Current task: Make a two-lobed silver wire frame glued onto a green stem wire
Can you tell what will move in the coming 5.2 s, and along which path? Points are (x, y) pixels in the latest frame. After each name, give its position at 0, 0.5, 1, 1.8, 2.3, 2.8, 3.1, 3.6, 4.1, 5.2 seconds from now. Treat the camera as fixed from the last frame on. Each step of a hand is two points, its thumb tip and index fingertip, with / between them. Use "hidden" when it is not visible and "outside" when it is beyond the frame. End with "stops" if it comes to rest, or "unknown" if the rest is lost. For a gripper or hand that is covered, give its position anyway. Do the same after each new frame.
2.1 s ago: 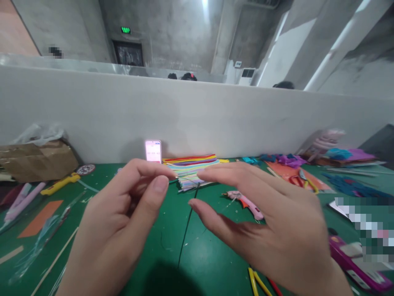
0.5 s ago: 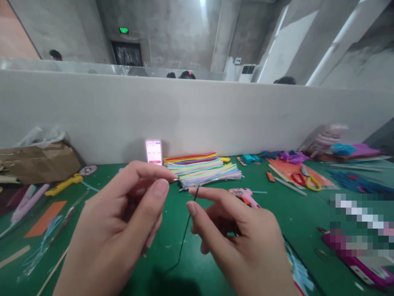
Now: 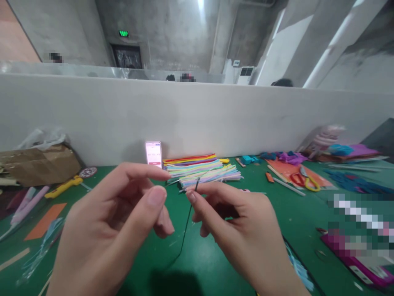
silver wire frame on green stem wire: (190, 210) (202, 203) (209, 210) (196, 197) (186, 195) (184, 195) (193, 203) (196, 238) (193, 248) (193, 248)
pink hot glue gun: (245, 192) (245, 192) (245, 192) (245, 192) (245, 192) (245, 192) (245, 192) (239, 194) (236, 197) (243, 222)
right hand: (192, 196)/(187, 200) (201, 200)/(195, 202) (202, 212)/(196, 207) (199, 216)/(201, 205) unknown

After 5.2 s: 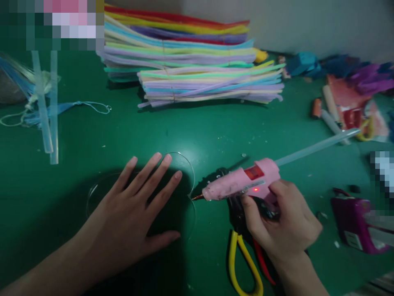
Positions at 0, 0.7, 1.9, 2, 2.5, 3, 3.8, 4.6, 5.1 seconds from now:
pink hot glue gun: (249, 181) (236, 186) (241, 183) (241, 183) (245, 182) (247, 181) (275, 159) (268, 150) (268, 150)
left hand: (176, 226)/(182, 175) (178, 228)/(181, 176) (180, 232)/(181, 176) (180, 233)/(181, 176) unknown
right hand: (247, 192)/(257, 187) (247, 192)/(254, 185) (247, 190)/(253, 185) (247, 189)/(252, 186) (250, 189)/(253, 186) (249, 188)/(252, 184) (257, 172)/(276, 167) (224, 202)/(215, 184) (208, 202)/(209, 203)

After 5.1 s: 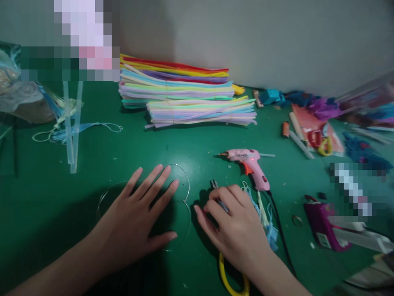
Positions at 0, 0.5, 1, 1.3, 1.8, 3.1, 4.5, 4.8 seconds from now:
left hand: (176, 230)/(179, 184) (176, 230)/(178, 184) (178, 236)/(180, 183) (176, 248)/(177, 181) (61, 220)/(74, 206) (100, 219)/(99, 189) (134, 256)/(146, 216) (168, 251)/(169, 212)
right hand: (201, 205)/(202, 206) (196, 220)/(194, 212) (200, 224)/(198, 225) (190, 233)/(191, 240) (158, 291)/(149, 288) (125, 253)/(118, 230) (197, 221)/(196, 204) (201, 216)/(197, 200)

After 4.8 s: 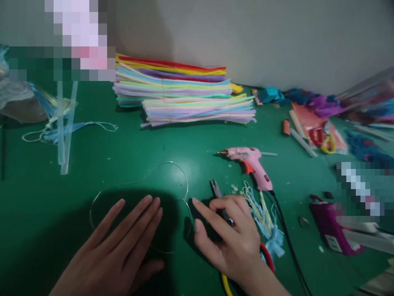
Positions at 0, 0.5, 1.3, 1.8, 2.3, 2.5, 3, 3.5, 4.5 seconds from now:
left hand: (164, 258)/(165, 215) (163, 248)/(164, 210) (160, 245)/(164, 215) (160, 246)/(163, 217) (160, 246)/(164, 218) (160, 249)/(163, 218) (162, 248)/(164, 216) (163, 248)/(165, 216) (160, 246)/(163, 216)
right hand: (200, 218)/(195, 201) (198, 212)/(190, 200) (199, 212)/(190, 199) (197, 212)/(188, 198) (197, 214)/(188, 199) (198, 213)/(189, 197) (196, 213)/(187, 199) (202, 208)/(196, 212) (195, 209)/(188, 200)

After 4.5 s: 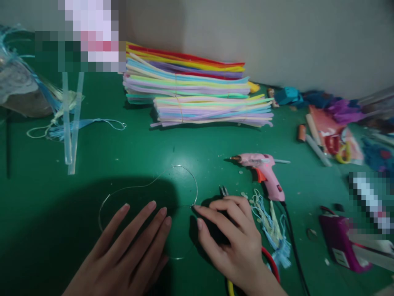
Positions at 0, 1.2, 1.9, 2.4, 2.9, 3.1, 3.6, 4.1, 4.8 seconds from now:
right hand: (205, 218)/(199, 209) (205, 219)/(198, 208) (207, 218)/(197, 210) (208, 220)/(203, 213) (212, 216)/(204, 207) (203, 222)/(198, 208) (207, 225)/(207, 227) (218, 210)/(214, 211) (230, 213)/(232, 218)

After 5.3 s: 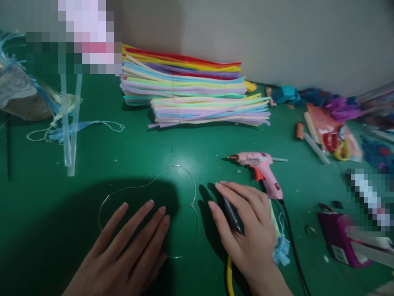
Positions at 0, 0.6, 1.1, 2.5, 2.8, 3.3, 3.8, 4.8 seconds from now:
left hand: (167, 253)/(172, 222) (166, 253)/(171, 223) (166, 253)/(170, 223) (166, 251)/(172, 222) (166, 251)/(171, 222) (167, 251)/(172, 222) (166, 250)/(172, 222) (174, 210)/(180, 203)
right hand: (217, 203)/(216, 196) (199, 219)/(196, 212) (200, 218)/(196, 208) (199, 219)/(195, 210) (198, 217)/(195, 205) (211, 208)/(208, 208) (200, 216)/(195, 206) (224, 207)/(218, 214)

